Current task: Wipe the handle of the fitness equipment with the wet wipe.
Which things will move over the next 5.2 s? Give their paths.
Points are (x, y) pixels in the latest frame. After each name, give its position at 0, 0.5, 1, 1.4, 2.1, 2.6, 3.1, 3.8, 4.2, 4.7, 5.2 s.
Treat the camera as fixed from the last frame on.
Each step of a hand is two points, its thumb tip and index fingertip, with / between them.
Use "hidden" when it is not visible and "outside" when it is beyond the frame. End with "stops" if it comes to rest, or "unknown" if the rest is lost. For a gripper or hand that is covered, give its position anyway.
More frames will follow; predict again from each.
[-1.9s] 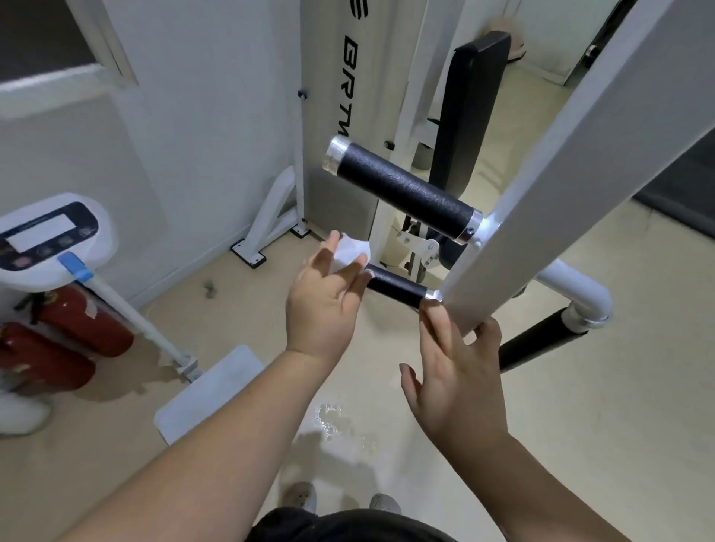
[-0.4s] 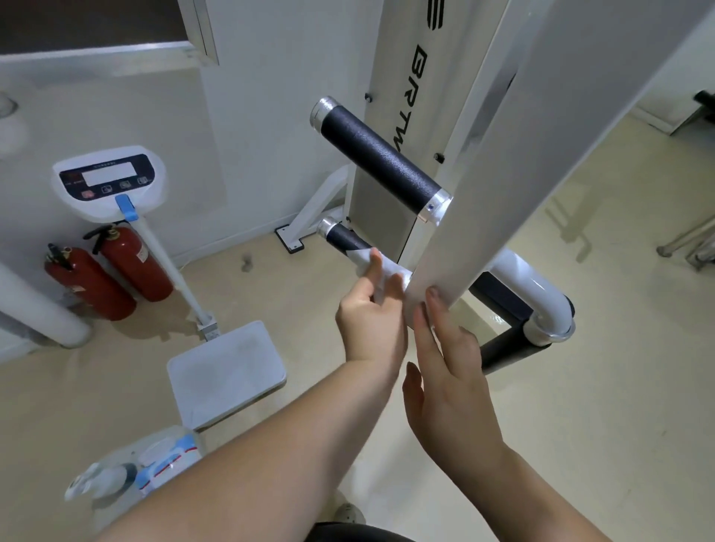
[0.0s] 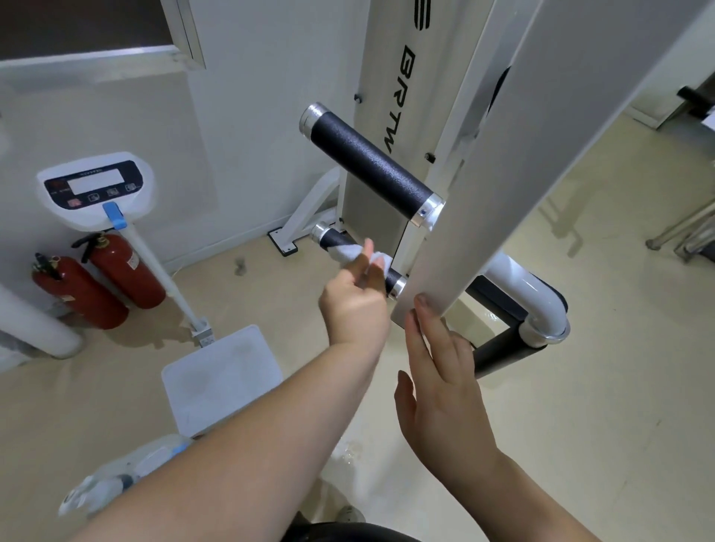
white wet wipe: (360, 258) (370, 267) (354, 256) (308, 238) (357, 142) (383, 177) (388, 172) (396, 166) (410, 183) (385, 169) (354, 143)
left hand: (380, 260)/(380, 242) (391, 269)/(392, 255) (374, 258)/(378, 248) (328, 251)/(336, 234) (349, 145)/(400, 90) (379, 168)/(395, 164) (414, 198)/(448, 197) (388, 160)/(427, 155) (405, 196)/(429, 184) (363, 186)/(403, 166) (339, 155)/(389, 139)
right hand: (415, 378)/(411, 310) (409, 385)/(407, 318) (389, 381)/(401, 319) (353, 371)/(386, 318) (326, 366)/(377, 308) (337, 358)/(378, 302) (370, 338)/(394, 294) (377, 349)/(389, 299) (382, 347)/(398, 299) (372, 355)/(389, 304) (376, 350)/(389, 300)

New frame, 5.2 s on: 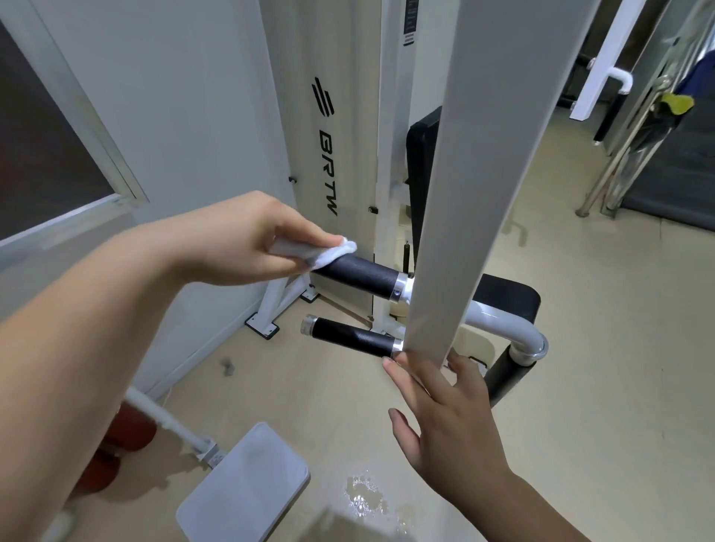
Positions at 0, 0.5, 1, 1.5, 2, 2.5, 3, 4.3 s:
white wet wipe: (322, 253) (378, 259) (369, 258) (311, 240) (336, 241) (361, 256) (366, 254) (297, 229)
left hand: (312, 265)/(349, 242) (382, 266)/(382, 258) (368, 283)/(393, 256) (301, 258)/(349, 230) (305, 228)/(346, 230) (363, 274)/(389, 247) (367, 278)/(383, 251) (292, 259)/(288, 234)
right hand: (398, 413)/(392, 363) (403, 409)/(400, 357) (397, 406)/(396, 354) (402, 409)/(399, 356) (404, 406)/(400, 355) (401, 399)/(402, 349) (405, 405)/(404, 354) (390, 417)/(389, 364)

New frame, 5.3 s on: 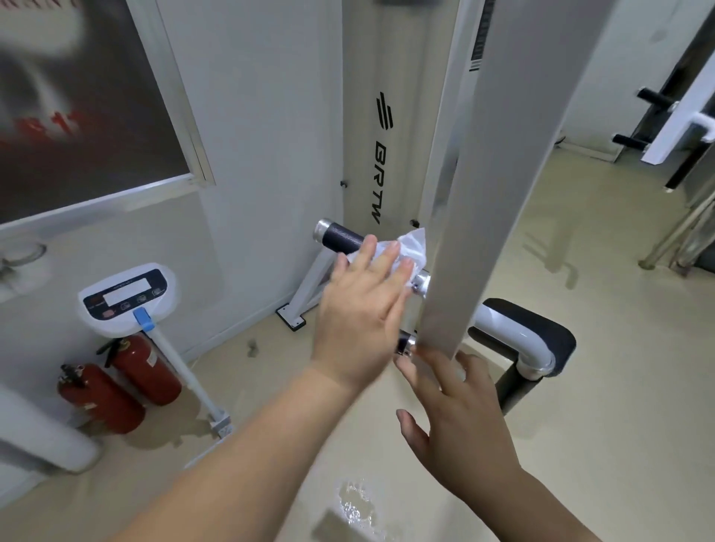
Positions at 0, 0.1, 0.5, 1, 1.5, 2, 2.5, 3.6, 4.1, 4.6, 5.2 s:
white wet wipe: (400, 253) (385, 247) (401, 285) (363, 368) (587, 510) outside outside outside outside (707, 159) (696, 160)
left hand: (399, 283)/(401, 263) (370, 256)/(375, 242) (386, 283)/(397, 271) (346, 379)/(356, 352) (578, 483)/(594, 457) outside outside outside (690, 157)/(689, 153) (697, 137)/(713, 127) (710, 135)/outside
right hand: (405, 413)/(405, 360) (411, 417)/(409, 364) (413, 457)/(405, 392) (409, 488)/(405, 425) (581, 491)/(564, 446) outside outside outside (710, 170)/outside (708, 157)/(710, 158) (693, 155)/(699, 149)

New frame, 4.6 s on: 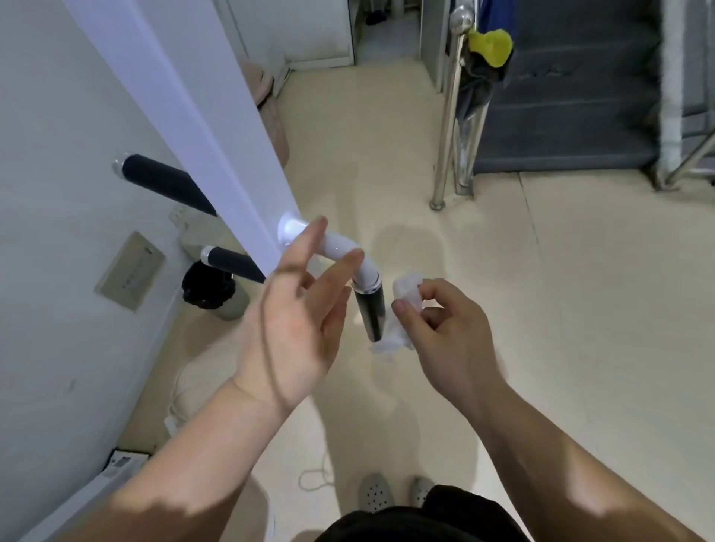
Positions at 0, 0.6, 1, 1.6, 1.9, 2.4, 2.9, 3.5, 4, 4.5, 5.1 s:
white wet wipe: (401, 313) (383, 315) (374, 320) (376, 331) (371, 324) (375, 330) (376, 325) (381, 300) (378, 296) (406, 321) (391, 321)
left hand: (339, 285)/(355, 251) (366, 265)/(372, 238) (359, 264)/(373, 239) (363, 268)/(378, 241) (362, 274)/(374, 249) (361, 277)/(371, 254) (367, 272)/(377, 249) (370, 269)/(378, 246) (372, 267)/(377, 245) (370, 265)/(376, 241) (362, 360)/(366, 354)
right hand: (401, 304)/(404, 311) (368, 305)/(372, 274) (360, 318)/(364, 302) (366, 325)/(365, 318) (363, 321)/(358, 297) (369, 324)/(372, 297) (370, 323)/(362, 302) (369, 308)/(363, 277) (360, 303)/(359, 274) (405, 311)/(398, 319) (385, 317)/(381, 316)

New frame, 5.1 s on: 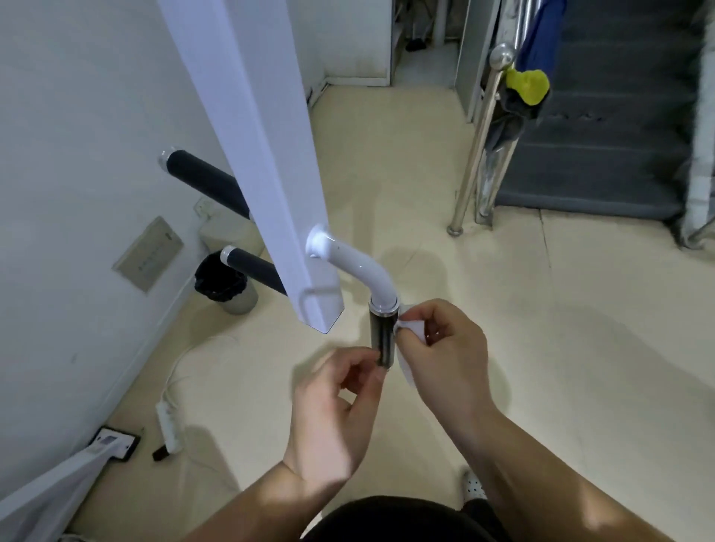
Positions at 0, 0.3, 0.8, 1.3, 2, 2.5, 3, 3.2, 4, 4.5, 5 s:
white wet wipe: (409, 335) (409, 332) (399, 344) (381, 336) (385, 325) (392, 318) (378, 338) (372, 312) (386, 338) (408, 345) (437, 299)
left hand: (376, 370)/(382, 364) (402, 346)/(403, 341) (399, 351)/(402, 334) (377, 334)/(386, 331) (386, 318)/(386, 320) (395, 322)/(392, 314) (384, 345)/(391, 338) (383, 323)/(384, 316) (399, 325)/(400, 334) (414, 341)/(423, 342) (440, 301)/(436, 296)
right hand: (404, 331)/(401, 329) (405, 336)/(409, 328) (415, 336)/(405, 346) (395, 279)/(377, 283) (397, 279)/(388, 287) (398, 272)/(400, 271) (393, 281)/(391, 284) (395, 281)/(389, 283) (394, 282)/(394, 285) (401, 273)/(401, 269) (438, 297)/(436, 302)

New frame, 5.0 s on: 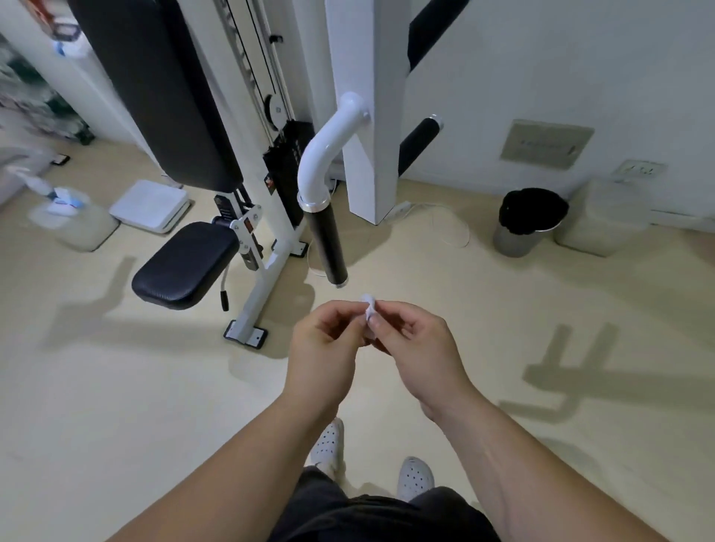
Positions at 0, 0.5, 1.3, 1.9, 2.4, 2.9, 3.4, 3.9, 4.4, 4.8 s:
white wet wipe: (369, 311) (359, 258) (354, 221) (361, 276) (354, 252) (348, 199) (410, 234) (458, 116) (482, 45) outside
left hand: (367, 316)/(373, 311) (320, 213)/(313, 203) (335, 222)/(340, 222) (330, 218)/(335, 223) (331, 216)/(336, 223) (337, 224)/(342, 228) (339, 184)/(317, 141) (410, 65)/(393, 20) (450, 90)/(449, 51) (424, 95)/(417, 69)
right hand: (372, 314)/(362, 308) (368, 261)/(360, 257) (361, 241)/(354, 229) (364, 275)/(360, 267) (366, 272)/(357, 248) (364, 233)/(354, 201) (421, 236)/(405, 219) (471, 126)/(460, 97) (491, 53)/(484, 29) outside

